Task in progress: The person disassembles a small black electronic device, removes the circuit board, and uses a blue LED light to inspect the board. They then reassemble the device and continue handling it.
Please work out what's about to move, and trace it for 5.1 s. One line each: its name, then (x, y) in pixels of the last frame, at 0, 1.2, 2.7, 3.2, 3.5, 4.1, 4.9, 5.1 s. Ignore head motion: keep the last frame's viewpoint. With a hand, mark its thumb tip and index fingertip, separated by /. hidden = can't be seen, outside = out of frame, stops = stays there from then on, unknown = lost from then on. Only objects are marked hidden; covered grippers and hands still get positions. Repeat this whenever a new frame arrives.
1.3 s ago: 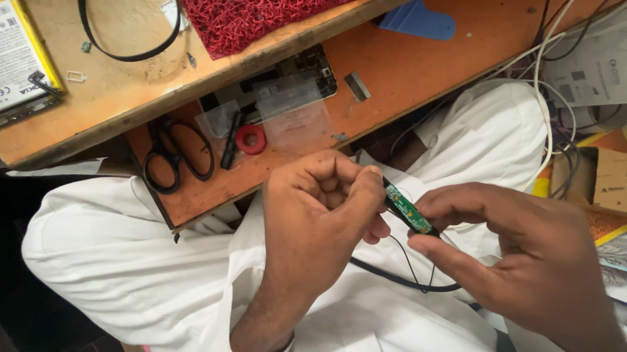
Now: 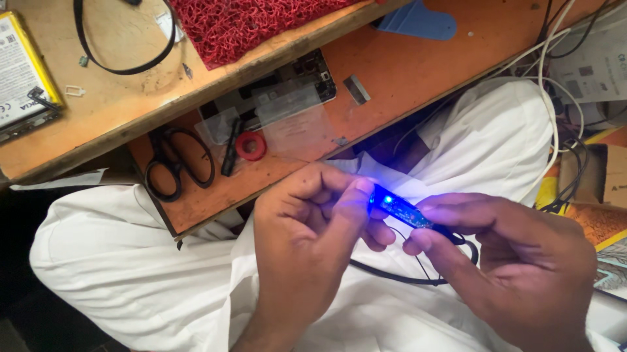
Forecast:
black neckband earphones with exposed green circuit board: (402, 210) (418, 224) (414, 232) (410, 226) (399, 221) (386, 217) (401, 233) (406, 238)
left hand: (364, 186)/(370, 198) (374, 206)/(393, 199) (418, 250)/(403, 213) (414, 235)/(405, 209) (403, 226)/(399, 197) (384, 215)/(381, 193) (400, 253)/(399, 201) (403, 252)/(404, 209)
right hand: (428, 242)/(433, 212) (442, 246)/(446, 223) (446, 251)/(444, 231) (439, 245)/(426, 220) (429, 251)/(419, 225) (421, 258)/(406, 226) (430, 255)/(430, 229) (437, 253)/(439, 231)

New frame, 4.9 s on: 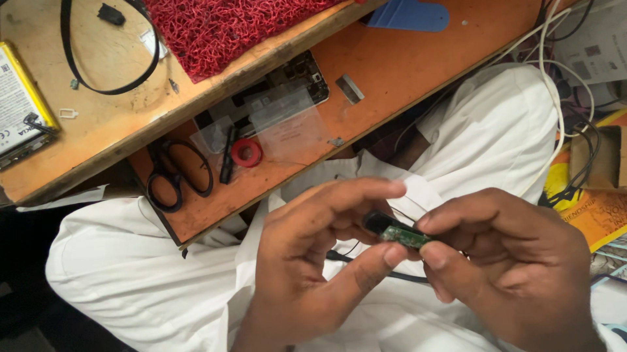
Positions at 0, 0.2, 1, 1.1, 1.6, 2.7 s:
black neckband earphones with exposed green circuit board: (398, 232) (402, 237) (402, 231) (403, 233) (399, 218) (380, 208)
left hand: (395, 254)/(392, 200) (398, 253)/(397, 209) (401, 252)/(396, 213) (403, 252)/(398, 217) (403, 237)/(400, 204) (390, 222)/(390, 204)
right hand: (431, 252)/(430, 226) (436, 251)/(437, 228) (443, 239)/(427, 227) (440, 238)/(425, 226) (431, 230)/(420, 221) (414, 235)/(409, 228)

